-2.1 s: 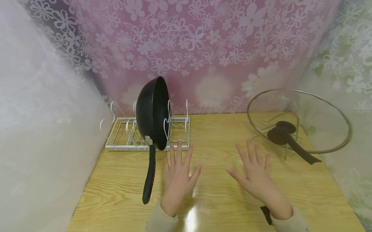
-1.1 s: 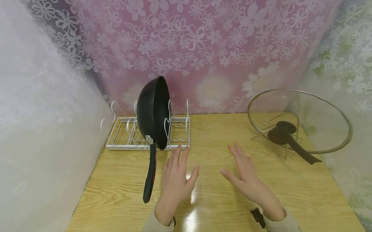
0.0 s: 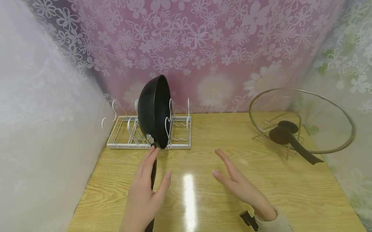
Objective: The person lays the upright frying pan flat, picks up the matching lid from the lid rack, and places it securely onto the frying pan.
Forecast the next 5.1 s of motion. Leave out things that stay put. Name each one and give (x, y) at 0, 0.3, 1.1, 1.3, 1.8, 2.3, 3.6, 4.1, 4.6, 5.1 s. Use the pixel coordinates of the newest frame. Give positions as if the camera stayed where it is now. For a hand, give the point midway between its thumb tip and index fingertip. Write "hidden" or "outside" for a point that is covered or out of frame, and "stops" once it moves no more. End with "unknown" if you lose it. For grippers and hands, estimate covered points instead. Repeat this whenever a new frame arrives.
left hand: (169, 160) (155, 157) (148, 150) (147, 151) (151, 152) (152, 151) (160, 148) (160, 146) stops
right hand: (219, 159) (215, 160) (198, 161) (192, 161) (178, 167) (171, 169) (154, 173) (151, 173) (151, 173) (148, 176)

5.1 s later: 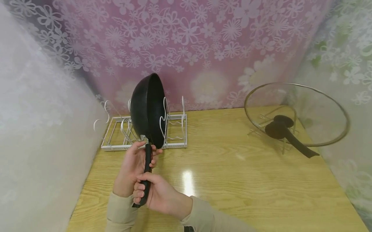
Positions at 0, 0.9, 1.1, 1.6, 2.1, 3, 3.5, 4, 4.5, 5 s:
black frying pan: (148, 112) (148, 112) (147, 112) (146, 111) (145, 108) (138, 99) (132, 91) (132, 83) (135, 83) (140, 85)
left hand: (154, 144) (160, 151) (160, 152) (160, 152) (161, 152) (160, 154) (159, 155) (162, 156) (165, 155) (168, 155)
right hand: (143, 178) (145, 184) (146, 185) (147, 187) (148, 190) (146, 197) (144, 206) (148, 210) (150, 210) (153, 206)

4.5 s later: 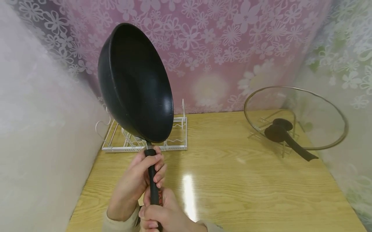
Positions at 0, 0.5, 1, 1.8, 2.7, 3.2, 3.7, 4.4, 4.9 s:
black frying pan: (137, 86) (142, 88) (145, 88) (150, 92) (159, 94) (162, 96) (166, 100) (175, 101) (175, 102)
left hand: (164, 156) (168, 156) (170, 155) (173, 154) (179, 152) (179, 152) (180, 152) (185, 154) (186, 152)
right hand: (149, 210) (152, 206) (154, 206) (158, 204) (162, 201) (163, 200) (164, 199) stops

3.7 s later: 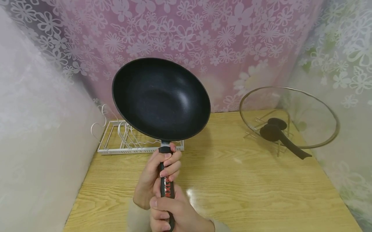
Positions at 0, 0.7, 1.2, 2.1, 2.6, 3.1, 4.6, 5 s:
black frying pan: (162, 101) (171, 101) (171, 103) (176, 108) (176, 108) (180, 109) (193, 114) (196, 116)
left hand: (177, 153) (181, 154) (183, 152) (181, 154) (179, 153) (176, 156) (174, 162) (172, 162)
right hand: (161, 200) (162, 200) (163, 198) (155, 203) (164, 209) (209, 164) (241, 100) (247, 105)

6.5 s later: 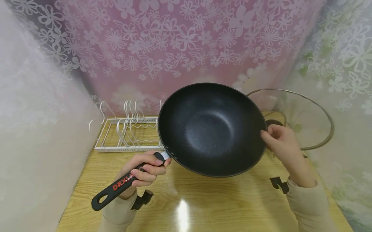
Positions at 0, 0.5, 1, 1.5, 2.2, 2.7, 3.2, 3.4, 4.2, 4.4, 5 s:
black frying pan: (212, 130) (217, 139) (218, 147) (219, 156) (217, 161) (215, 163) (214, 164) (214, 164) (215, 165) stops
left hand: (168, 163) (169, 167) (169, 169) (172, 175) (174, 177) stops
right hand: (268, 136) (273, 150) (272, 164) (269, 176) (262, 180) (258, 181) (256, 182) (256, 182) (256, 185) (257, 187) (256, 188)

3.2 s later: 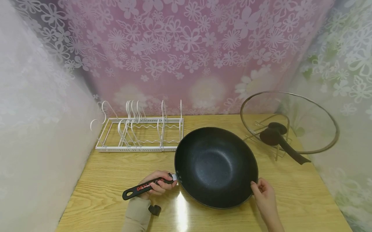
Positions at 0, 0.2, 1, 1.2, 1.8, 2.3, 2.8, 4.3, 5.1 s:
left hand: (176, 181) (176, 180) (177, 180) (177, 180) (177, 180) (178, 178) (180, 186) (176, 164) (195, 117)
right hand: (258, 186) (257, 186) (258, 189) (259, 190) (258, 192) (259, 193) (257, 191) (298, 160) (295, 143)

